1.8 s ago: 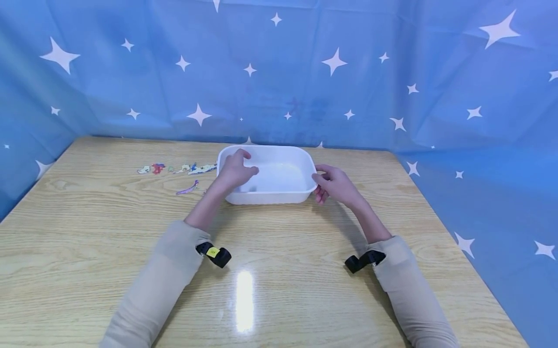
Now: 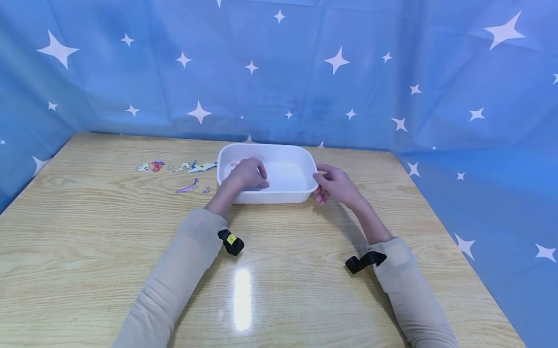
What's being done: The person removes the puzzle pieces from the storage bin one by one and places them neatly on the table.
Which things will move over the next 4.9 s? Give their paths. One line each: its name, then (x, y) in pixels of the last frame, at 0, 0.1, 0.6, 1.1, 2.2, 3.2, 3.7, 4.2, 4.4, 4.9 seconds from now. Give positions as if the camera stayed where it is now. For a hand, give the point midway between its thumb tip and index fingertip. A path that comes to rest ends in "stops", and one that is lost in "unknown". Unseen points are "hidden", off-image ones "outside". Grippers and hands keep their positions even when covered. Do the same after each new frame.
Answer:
small green puzzle piece: hidden hidden (266, 176) (266, 159) (236, 156) (191, 171) (176, 182) stops
left hand: (273, 182) (273, 182) (272, 175) (271, 161) (239, 158) (195, 171) (179, 181) (173, 183) (173, 178) (189, 165)

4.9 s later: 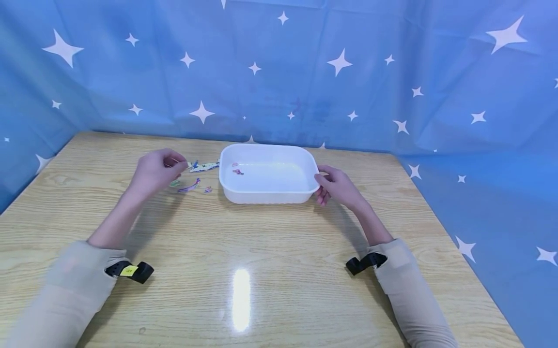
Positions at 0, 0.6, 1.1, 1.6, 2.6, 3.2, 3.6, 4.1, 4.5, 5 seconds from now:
small magenta puzzle piece: (238, 172) (238, 172) hidden hidden hidden (259, 178) (260, 178) (261, 177) (265, 165) (264, 156)
left hand: (192, 164) (229, 158) (257, 161) (263, 165) (263, 170) (263, 176) (262, 177) (264, 179) (269, 167) (269, 158)

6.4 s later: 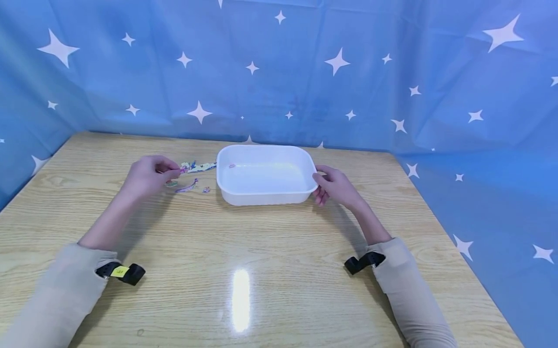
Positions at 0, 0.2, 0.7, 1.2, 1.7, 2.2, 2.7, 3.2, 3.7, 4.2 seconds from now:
small magenta puzzle piece: (183, 170) (173, 173) (163, 180) stops
left hand: (187, 172) (177, 176) (166, 182) (164, 178) (180, 168) (206, 159) (242, 159) (254, 159) (256, 164) (253, 163)

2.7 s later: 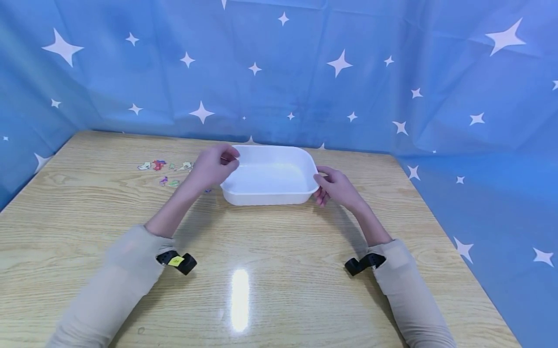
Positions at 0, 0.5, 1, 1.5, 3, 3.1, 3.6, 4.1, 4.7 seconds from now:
left hand: (244, 159) (256, 159) (257, 164) (255, 164) (259, 178) (259, 178) (260, 177) (261, 178) (269, 167)

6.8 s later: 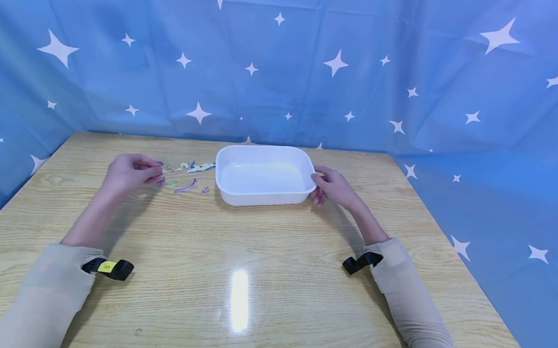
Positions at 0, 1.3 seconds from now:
small pale pink puzzle piece: (164, 171) (146, 181)
left hand: (167, 169) (147, 182)

